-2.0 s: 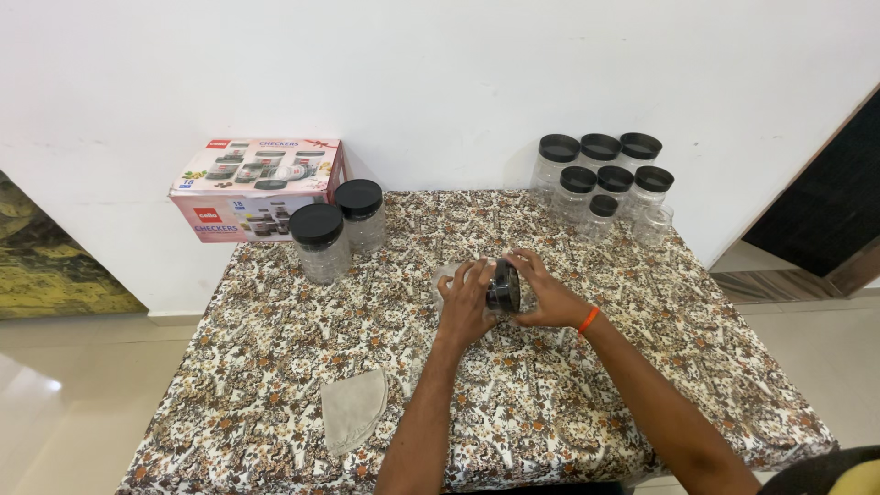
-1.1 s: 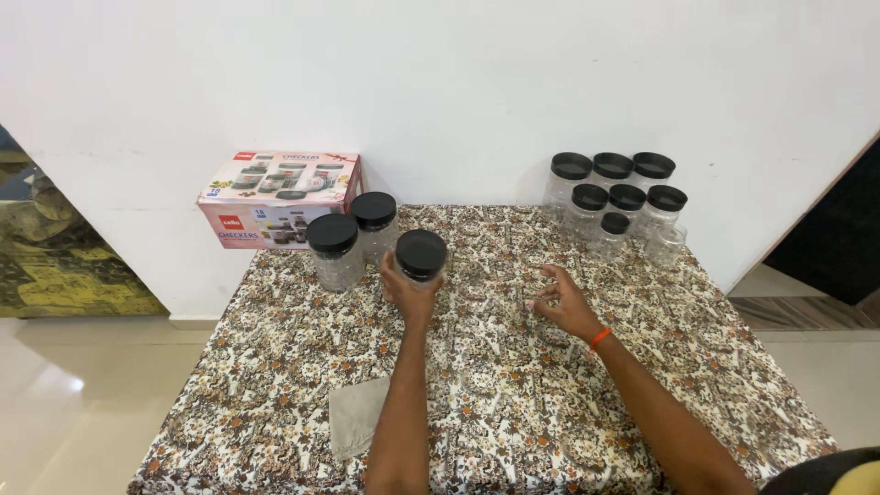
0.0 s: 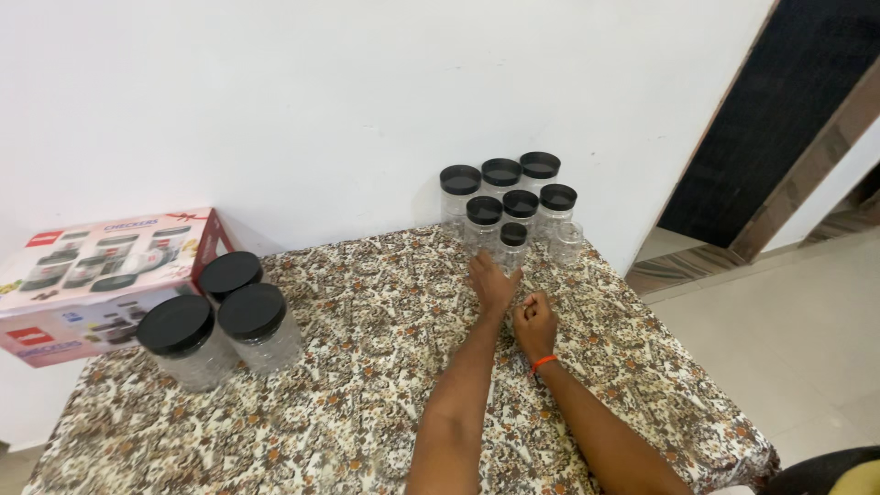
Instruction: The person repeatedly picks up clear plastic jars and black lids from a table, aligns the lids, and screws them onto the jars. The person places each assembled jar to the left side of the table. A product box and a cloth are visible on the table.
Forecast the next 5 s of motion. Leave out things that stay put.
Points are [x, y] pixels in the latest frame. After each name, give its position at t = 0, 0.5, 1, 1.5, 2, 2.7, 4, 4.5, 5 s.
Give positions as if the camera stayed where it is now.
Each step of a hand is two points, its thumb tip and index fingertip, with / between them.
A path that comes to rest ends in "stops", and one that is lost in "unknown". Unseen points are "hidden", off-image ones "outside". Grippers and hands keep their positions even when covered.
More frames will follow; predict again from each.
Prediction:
small clear plastic jar: [510, 254] [509, 252] [456, 281] [453, 327] [457, 331] [455, 336] stops
small black lid: [513, 234] [514, 235] [538, 302] [497, 307] [485, 324] [480, 331] stops
left hand: [522, 272]/[479, 249] [521, 262]/[489, 240] [464, 301]/[450, 266] [457, 348]/[444, 318] [464, 354]/[452, 321] [460, 356]/[458, 327] stops
right hand: [521, 304]/[527, 307] [523, 301]/[544, 290] [522, 299]/[527, 293] [500, 309]/[501, 293] [489, 335]/[493, 305] [483, 352]/[476, 311] [512, 310]/[485, 313] [519, 309]/[484, 322] [481, 344]/[475, 320]

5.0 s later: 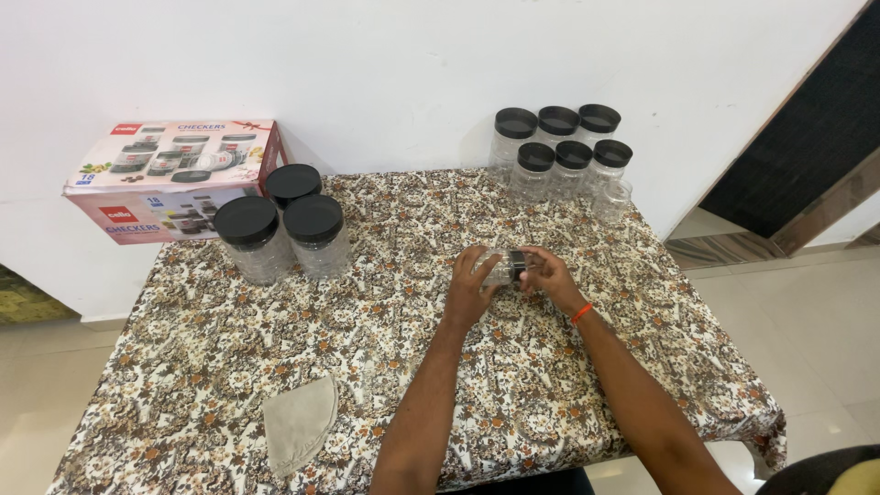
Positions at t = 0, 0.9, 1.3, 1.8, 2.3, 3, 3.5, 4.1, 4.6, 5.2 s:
small clear plastic jar: [492, 267] [495, 262] [497, 265] [504, 256] [568, 223] [564, 224] [524, 243] [486, 259] hidden hidden
small black lid: [517, 265] [527, 262] [523, 263] [528, 255] [581, 241] [579, 242] [544, 253] [516, 260] hidden hidden
medium clear plastic jar: [529, 183] [529, 183] [529, 183] [529, 183] [537, 175] [485, 202] [434, 266] [442, 265] [419, 285] [425, 283]
medium black lid: [535, 157] [535, 157] [535, 157] [535, 157] [544, 148] [499, 187] [457, 282] [470, 297] [464, 287] [454, 280]
left hand: [499, 286]/[499, 257] [497, 269]/[472, 239] [494, 268]/[481, 245] [505, 269]/[495, 240] [556, 195]/[510, 169] [492, 227]/[480, 170] [433, 306]/[474, 258] [445, 297]/[458, 213] [423, 314]/[417, 237] [428, 314]/[429, 243]
right hand: [520, 274]/[517, 253] [525, 279]/[525, 246] [523, 274]/[521, 247] [529, 260]/[526, 240] [590, 235]/[591, 231] [588, 235]/[587, 235] [551, 244]/[550, 243] [512, 262]/[514, 242] [461, 310]/[467, 259] [454, 307]/[450, 255]

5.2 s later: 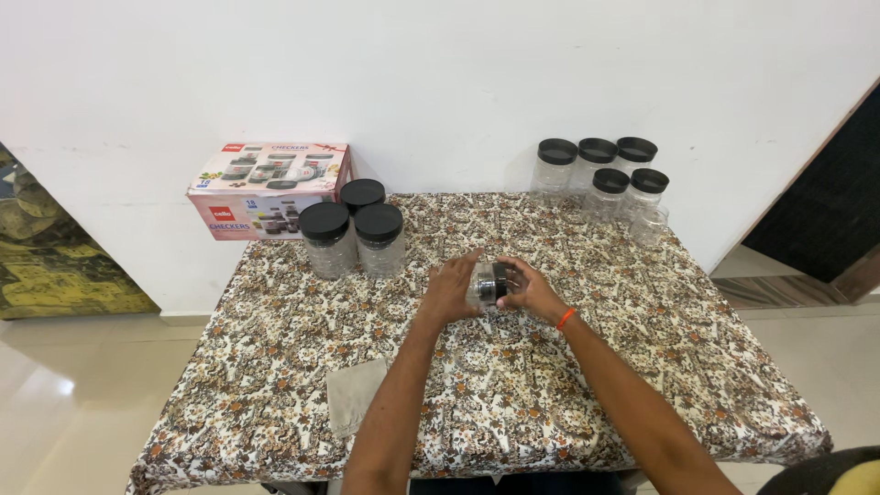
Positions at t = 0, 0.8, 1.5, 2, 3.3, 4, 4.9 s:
medium clear plastic jar: [474, 283] [487, 282] [493, 275] [496, 274] [508, 272] [531, 260] [590, 231]
medium black lid: [500, 282] [508, 284] [519, 273] [519, 272] [528, 274] [548, 261] [607, 253]
left hand: [475, 313]/[479, 248] [491, 315]/[495, 248] [489, 307]/[491, 240] [505, 311]/[507, 238] [512, 305]/[515, 243] [530, 290]/[541, 230] [577, 192]/[536, 154]
right hand: [499, 306]/[496, 262] [511, 262]/[516, 289] [520, 305]/[512, 250] [523, 303]/[519, 246] [536, 276]/[543, 246] [547, 277]/[552, 244] [602, 253]/[622, 252]

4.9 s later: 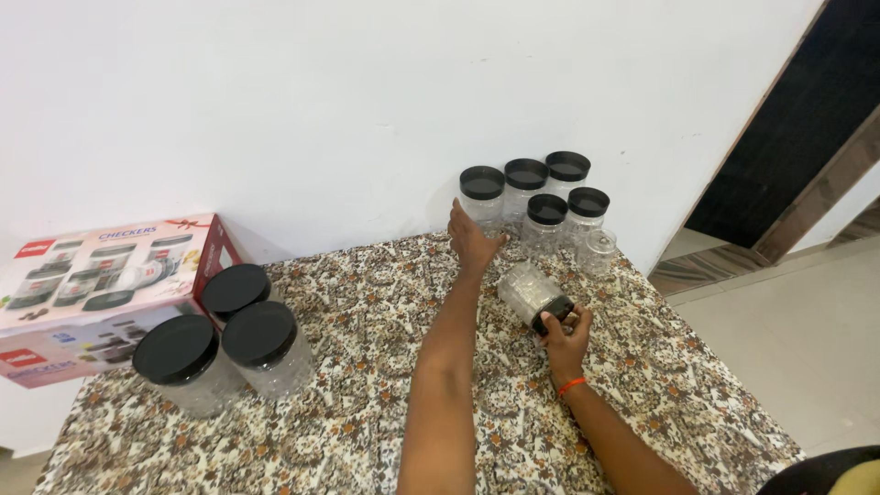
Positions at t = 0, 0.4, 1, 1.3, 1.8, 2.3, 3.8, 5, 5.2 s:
medium clear plastic jar: [529, 294] [532, 297] [519, 295] [500, 318] [457, 351] [442, 366] hidden hidden hidden
medium black lid: [553, 315] [556, 318] [542, 314] [524, 336] [471, 386] [480, 377] hidden hidden hidden
large clear plastic jar: [481, 213] [484, 208] [419, 256] [391, 331] [369, 376] [365, 387] [382, 408] [364, 407] [365, 407]
large black lid: [481, 182] [484, 181] [439, 251] outside outside outside outside [409, 416] [405, 422]
left hand: [506, 237]/[452, 200] [508, 211]/[455, 187] [436, 278]/[397, 229] [418, 351]/[392, 295] [413, 356]/[354, 357] [411, 386]/[366, 356] [417, 403]/[402, 375] [412, 405]/[390, 370] [412, 406]/[391, 372]
right hand: [547, 314]/[568, 306] [548, 316]/[569, 309] [535, 310]/[553, 305] [517, 333]/[541, 325] [464, 388]/[490, 377] [472, 393]/[492, 351] [465, 483]/[447, 416] [425, 413]/[444, 353] [421, 417]/[434, 344]

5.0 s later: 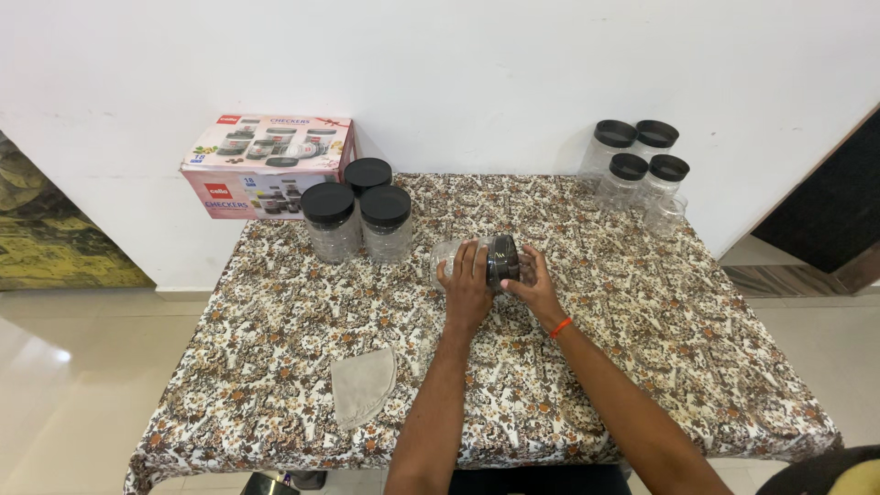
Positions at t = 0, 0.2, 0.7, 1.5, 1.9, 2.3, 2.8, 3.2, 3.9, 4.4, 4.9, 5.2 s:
large clear plastic jar: [463, 263] [464, 263] [466, 265] [465, 265] [461, 264] [462, 265] [462, 262] [464, 263] [469, 266] [467, 278] [397, 258] [358, 278]
large black lid: [505, 261] [504, 261] [505, 264] [503, 265] [502, 264] [504, 266] [506, 266] [506, 269] [506, 270] [470, 258] [383, 219] [344, 243]
left hand: [492, 282]/[484, 246] [492, 283]/[485, 248] [495, 282]/[487, 249] [495, 283]/[487, 251] [498, 280]/[484, 251] [496, 284]/[483, 250] [504, 285]/[486, 251] [502, 285]/[487, 251] [505, 296]/[487, 253] [494, 282]/[449, 246] [467, 266]/[410, 262] [476, 268]/[456, 251]
right hand: [503, 284]/[524, 249] [502, 283]/[519, 239] [504, 279]/[518, 248] [506, 275]/[513, 246] [506, 295]/[508, 232] [497, 279]/[514, 244] [518, 238]/[513, 281] [511, 287]/[512, 237] [519, 298]/[497, 252] [487, 289]/[459, 229] [400, 253]/[390, 187] [346, 274]/[351, 214]

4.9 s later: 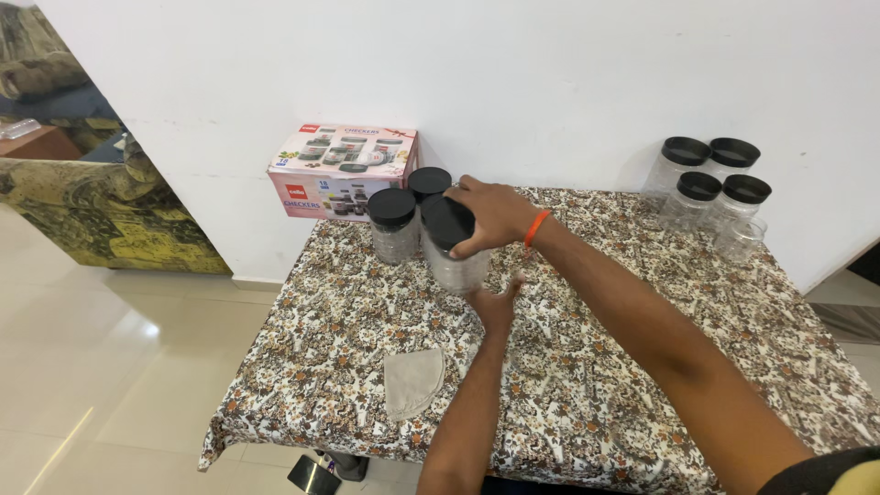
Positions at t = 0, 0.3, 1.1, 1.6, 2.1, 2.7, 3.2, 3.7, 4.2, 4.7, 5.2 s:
large clear plastic jar: [457, 261] [418, 278] [417, 265] stops
large black lid: [447, 223] [408, 243] [410, 231] [421, 229] stops
small clear lidless jar: [738, 239] [738, 239] [738, 239] [738, 239] [738, 239] [747, 230] [639, 217] [587, 210] stops
left hand: [522, 276]/[465, 268] [532, 279]/[513, 260] [538, 279]/[529, 262] [540, 286]/[534, 276] [529, 285]/[528, 290] stops
right hand: [460, 256]/[454, 194] [408, 273]/[415, 218] [411, 258]/[420, 205] [431, 255]/[434, 197] [645, 193]/[655, 177] [737, 228]/[750, 224] [637, 214]/[651, 219] [582, 203]/[595, 199] [667, 199]/[700, 172] [670, 195]/[710, 182] [676, 196]/[713, 181]

